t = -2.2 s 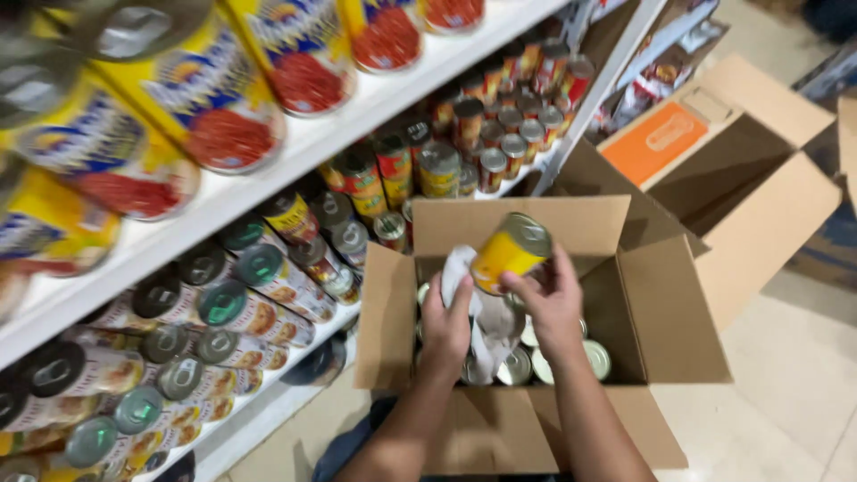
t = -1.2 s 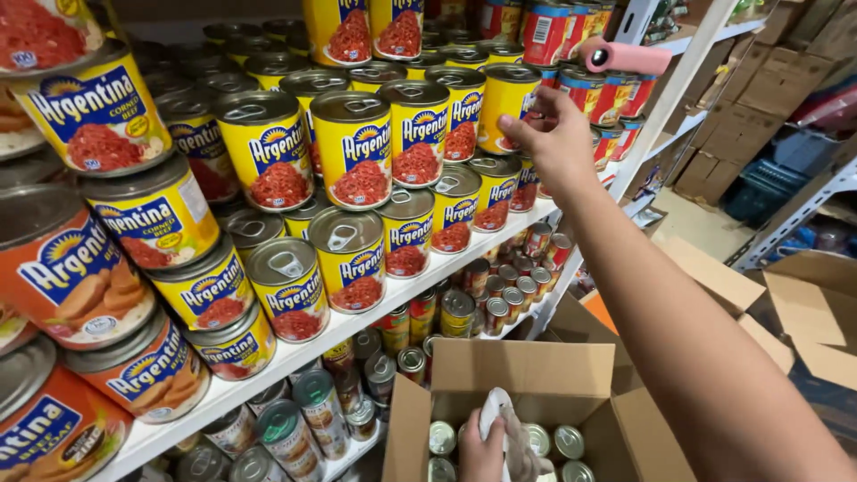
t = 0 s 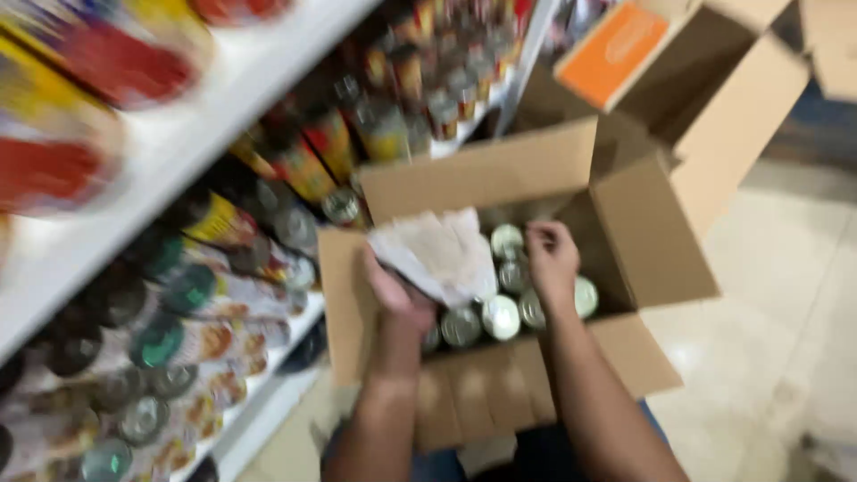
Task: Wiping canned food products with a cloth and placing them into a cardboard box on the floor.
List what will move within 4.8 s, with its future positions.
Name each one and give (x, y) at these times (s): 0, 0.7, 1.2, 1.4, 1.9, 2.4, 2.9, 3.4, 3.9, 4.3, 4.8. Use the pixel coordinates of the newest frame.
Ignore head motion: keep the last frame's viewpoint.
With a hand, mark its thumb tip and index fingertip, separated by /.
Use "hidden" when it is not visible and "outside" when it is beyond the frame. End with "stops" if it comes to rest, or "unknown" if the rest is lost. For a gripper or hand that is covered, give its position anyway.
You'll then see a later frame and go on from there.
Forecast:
yellow Argentina corned beef can: (461, 327) (461, 327) (453, 324) (449, 313) (495, 256) (466, 260) (468, 253) (471, 245) (473, 238) (476, 237) (480, 234)
white cloth with dark green pad: (437, 256) (405, 245) (397, 241) (397, 237) (403, 240) (441, 234) (481, 229) (471, 225) (455, 261) (469, 229) (456, 233)
left hand: (365, 245)/(404, 217) (339, 246)/(368, 216) (333, 242)/(361, 216) (331, 242)/(359, 216) (332, 246)/(370, 207) (419, 229)/(422, 204) (493, 251)/(470, 214) (490, 242)/(455, 206) (430, 233)/(452, 225) (492, 248)/(471, 216) (456, 234)/(431, 207)
right hand: (531, 232)/(533, 226) (463, 344)/(447, 312) (459, 307)/(450, 296) (467, 302)/(454, 298) (523, 205)/(476, 224) (467, 259)/(447, 229) (535, 203)/(481, 202) (526, 202)/(481, 199) (528, 202)/(466, 201) (508, 215)/(475, 209) (497, 211)/(470, 210)

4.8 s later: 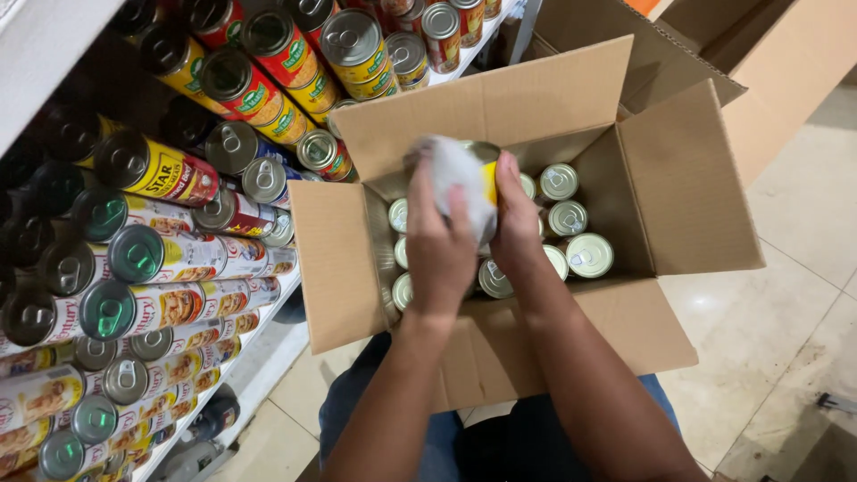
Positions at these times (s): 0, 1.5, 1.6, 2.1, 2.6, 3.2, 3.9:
yellow Argentina corned beef can: (485, 187) (470, 199) (473, 190) (481, 191) hidden hidden (471, 197)
white cloth with dark green pad: (455, 185) (444, 201) (450, 202) (458, 206) (481, 182) (466, 176) (448, 202)
left hand: (455, 187)/(426, 152) (421, 184)/(419, 145) (433, 186)/(420, 150) (441, 182)/(452, 150) (477, 194)/(461, 155) (482, 199)/(443, 158) (428, 186)/(423, 153)
right hand: (510, 157)/(478, 155) (506, 162)/(472, 160) (508, 160)/(472, 158) (521, 157)/(475, 155) (523, 159)/(487, 151) (492, 171)/(472, 157) (495, 167)/(455, 171)

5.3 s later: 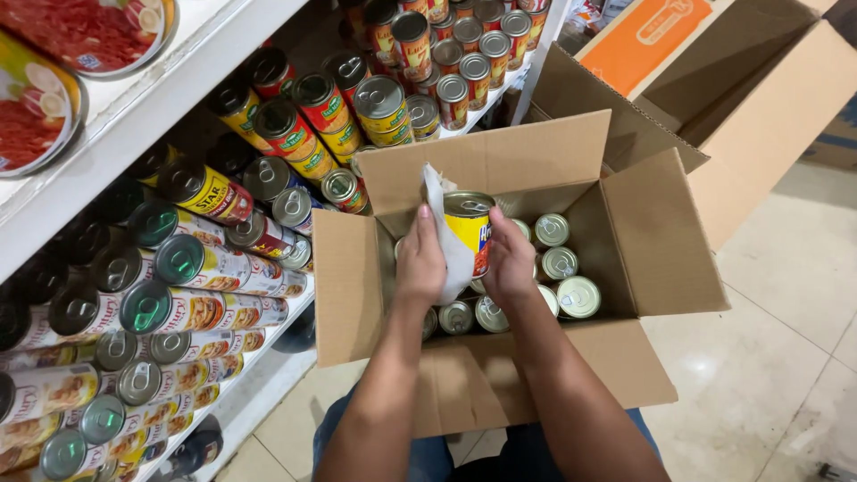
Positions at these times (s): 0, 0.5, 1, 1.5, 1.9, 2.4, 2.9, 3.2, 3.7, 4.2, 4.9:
yellow Argentina corned beef can: (469, 234) (471, 233) (474, 232) (477, 231) (490, 228) (484, 230) (478, 232) (479, 230) (481, 227) (475, 225) (491, 216)
white cloth with dark green pad: (447, 238) (466, 213) (469, 210) (454, 229) (467, 226) (478, 210) (456, 231) (477, 212) (457, 211) (449, 219) (467, 216)
left hand: (423, 210)/(433, 206) (475, 221)/(442, 185) (484, 227)/(457, 189) (441, 212)/(433, 182) (468, 220)/(442, 180) (496, 232)/(463, 190) (439, 214)/(440, 192) (493, 237)/(467, 196) (465, 220)/(436, 182) (439, 211)/(431, 180) (461, 214)/(443, 177)
right hand: (497, 209)/(463, 204) (516, 200)/(473, 190) (501, 204)/(474, 193) (500, 202)/(465, 201) (516, 202)/(482, 197) (522, 201)/(490, 196) (507, 198)/(463, 202) (504, 204)/(480, 195) (494, 195)/(468, 187) (505, 196)/(469, 191) (507, 188)/(479, 181)

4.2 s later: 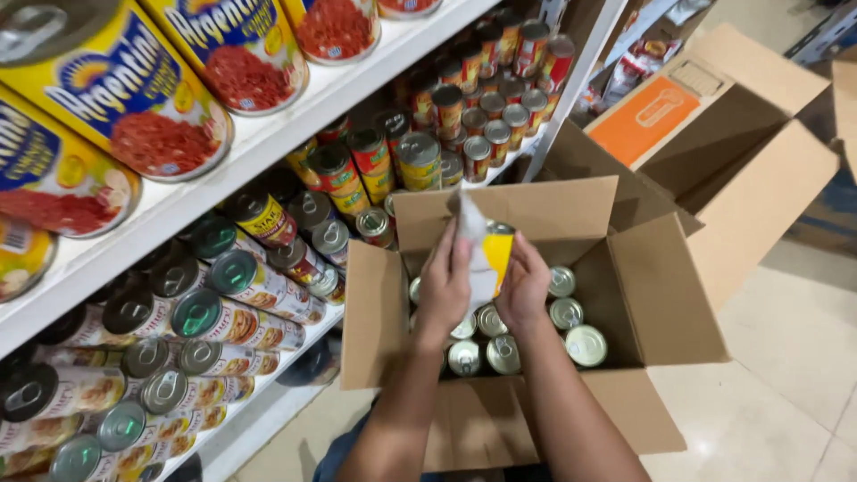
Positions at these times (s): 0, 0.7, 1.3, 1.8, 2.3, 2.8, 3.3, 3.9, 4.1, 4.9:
yellow Argentina corned beef can: (494, 258) (508, 252) (504, 253) (497, 261) (503, 260) (510, 259) (517, 258) (492, 257) hidden hidden
white cloth with dark green pad: (473, 250) (489, 248) (485, 251) (480, 254) (502, 241) (500, 240) (494, 247) (479, 274) (496, 243) (519, 243)
left hand: (465, 242)/(458, 215) (485, 246)/(470, 213) (477, 241)/(466, 215) (461, 239)/(465, 214) (503, 252)/(483, 214) (503, 252)/(476, 216) (487, 245)/(477, 223) (463, 247)/(466, 245) (499, 253)/(474, 216) (519, 260)/(501, 223)
right hand: (521, 235)/(489, 228) (524, 228)/(498, 221) (529, 228)/(495, 225) (524, 231)/(486, 228) (522, 236)/(500, 223) (540, 226)/(500, 229) (545, 227)/(494, 223) (517, 236)/(494, 233) (528, 228)/(495, 223) (545, 241)/(507, 226)

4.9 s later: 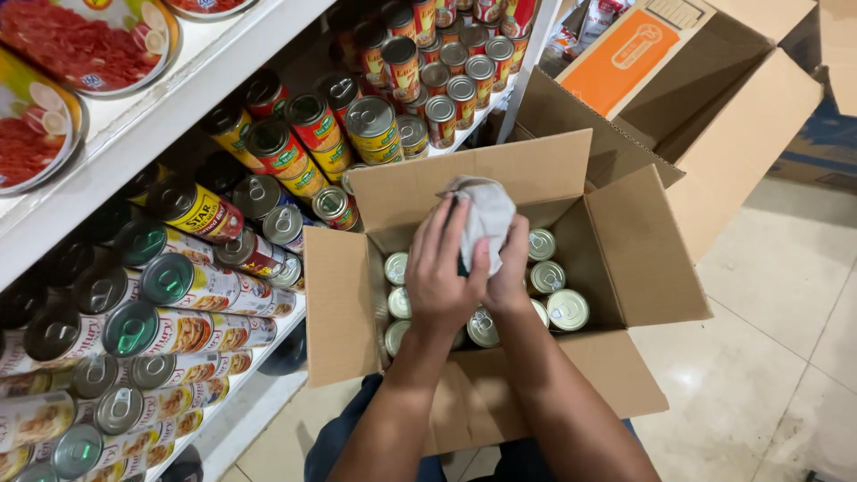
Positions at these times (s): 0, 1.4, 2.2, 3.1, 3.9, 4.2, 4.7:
yellow Argentina corned beef can: hidden (481, 240) (482, 241) (479, 250) (485, 251) (473, 245) (484, 216)
white cloth with dark green pad: (482, 221) (452, 241) (443, 251) (456, 255) (467, 246) (437, 245) (469, 247)
left hand: (484, 240)/(461, 201) (456, 251)/(467, 224) (460, 253)/(461, 239) (476, 266)/(481, 253) (487, 257)/(489, 238) (447, 239)/(446, 220) (481, 245)/(471, 220)
right hand: (515, 213)/(474, 201) (505, 211)/(485, 214) (508, 210)/(487, 214) (488, 216)/(473, 229) (494, 215)/(476, 218) (490, 214)/(474, 216) (528, 195)/(468, 196)

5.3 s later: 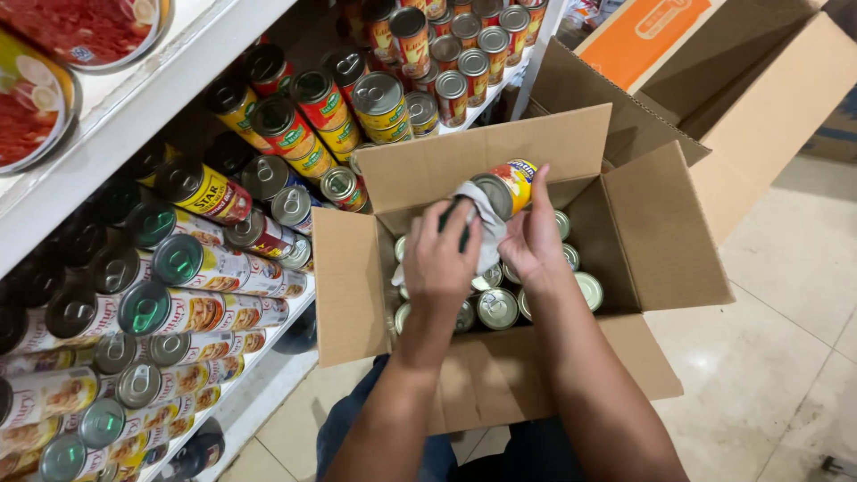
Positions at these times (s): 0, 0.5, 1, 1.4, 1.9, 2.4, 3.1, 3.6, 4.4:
yellow Argentina corned beef can: (505, 189) (495, 197) (502, 190) (503, 188) (503, 193) (494, 215) (496, 197) outside outside
white cloth with dark green pad: (473, 232) (461, 230) (472, 219) (480, 235) (462, 230) (447, 200) (444, 231) (444, 237) (447, 242)
left hand: (476, 221)/(467, 200) (469, 227)/(460, 202) (479, 220)/(475, 203) (482, 225)/(471, 206) (469, 221)/(463, 201) (435, 199)/(421, 176) (440, 220)/(433, 198) (427, 216)/(418, 202) (435, 228)/(430, 214)
right hand: (551, 167)/(495, 172) (530, 168)/(489, 176) (533, 166)/(493, 172) (533, 169)/(495, 172) (541, 171)/(494, 172) (524, 186)/(474, 165) (524, 175)/(508, 165) outside outside

